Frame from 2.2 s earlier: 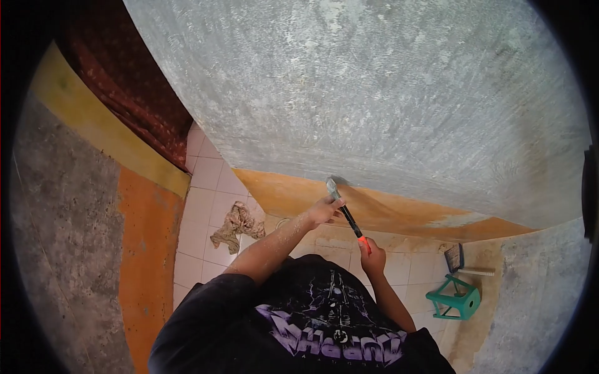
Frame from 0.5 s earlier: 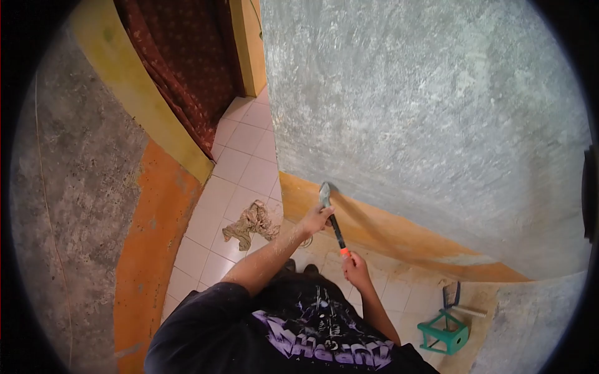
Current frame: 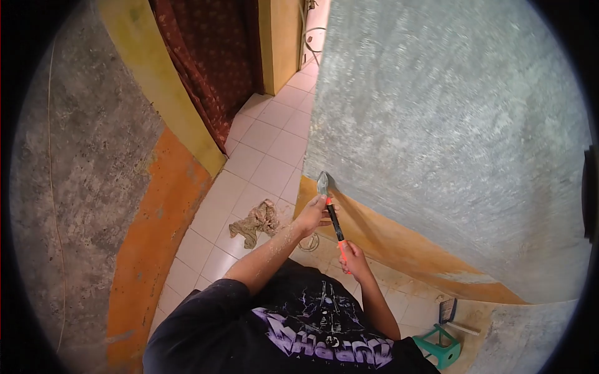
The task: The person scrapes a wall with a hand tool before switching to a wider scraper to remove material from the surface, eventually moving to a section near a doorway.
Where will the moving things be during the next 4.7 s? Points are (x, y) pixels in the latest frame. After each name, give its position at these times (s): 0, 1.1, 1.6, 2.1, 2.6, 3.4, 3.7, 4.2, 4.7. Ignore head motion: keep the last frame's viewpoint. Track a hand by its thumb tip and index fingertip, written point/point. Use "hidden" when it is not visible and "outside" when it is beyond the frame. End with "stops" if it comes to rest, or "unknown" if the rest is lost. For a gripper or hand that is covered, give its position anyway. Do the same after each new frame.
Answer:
long metal wall scraper with black and orange handle: (334, 218) (316, 207) (311, 207) (316, 209) (300, 204) (296, 187) (297, 182) (295, 168) (292, 149)
left hand: (324, 195)/(331, 201) (307, 188)/(314, 197) (305, 188)/(313, 195) (307, 189)/(313, 198) (300, 180)/(306, 185) (301, 162)/(309, 167) (304, 157)/(310, 162) (310, 133)/(318, 140) (312, 97)/(323, 116)
right hand: (344, 243)/(339, 249) (326, 237)/(325, 243) (322, 236)/(320, 241) (324, 238)/(322, 243) (303, 228)/(293, 237) (298, 210)/(281, 224) (294, 206)/(278, 222) (295, 198)/(271, 214) (289, 185)/(265, 195)

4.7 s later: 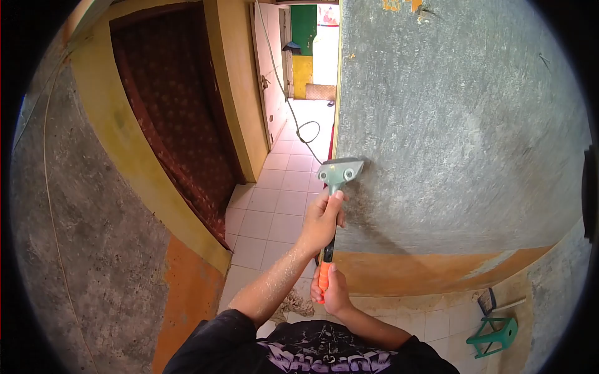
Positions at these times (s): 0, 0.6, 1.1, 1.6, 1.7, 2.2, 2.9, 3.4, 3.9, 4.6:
long metal wall scraper with black and orange handle: (331, 234) (339, 227) (375, 192) (400, 162) (403, 162) (403, 159) (383, 169) (376, 164) (377, 170) (371, 175)
left hand: (339, 191)/(347, 202) (354, 173)/(362, 186) (394, 133)/(396, 146) (403, 82)/(406, 107) (405, 84)/(408, 109) (398, 84)/(404, 108) (391, 89)/(399, 114) (391, 94)/(398, 116) (394, 98)/(401, 115) (391, 107)/(402, 120)
right hand: (336, 261)/(316, 276) (340, 258)/(320, 270) (377, 234)/(348, 248) (408, 219)/(382, 225) (408, 222)/(385, 225) (412, 218)/(391, 224) (386, 228)/(363, 232) (381, 228)/(349, 233) (380, 231)/(345, 235) (375, 236)/(343, 237)

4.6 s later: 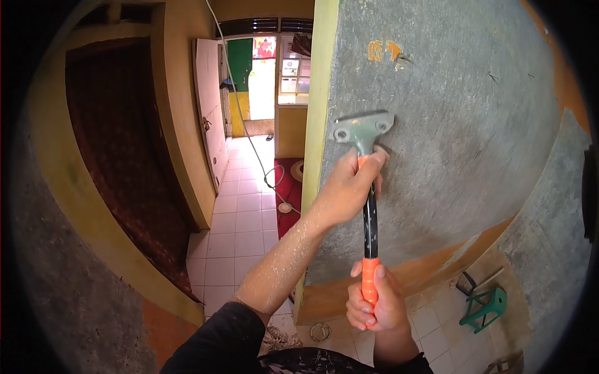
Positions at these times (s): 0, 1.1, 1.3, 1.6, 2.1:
long metal wall scraper with black and orange handle: (370, 216) (325, 218) (328, 201) (323, 193) (325, 184)
left hand: (380, 154)/(384, 161) (340, 162)/(358, 180) (346, 140)/(362, 159) (339, 124)/(359, 150) (344, 111)/(360, 138)
right hand: (384, 265)/(355, 274) (312, 276)/(299, 270) (314, 265)/(300, 259) (313, 253)/(299, 246) (319, 248)/(297, 243)

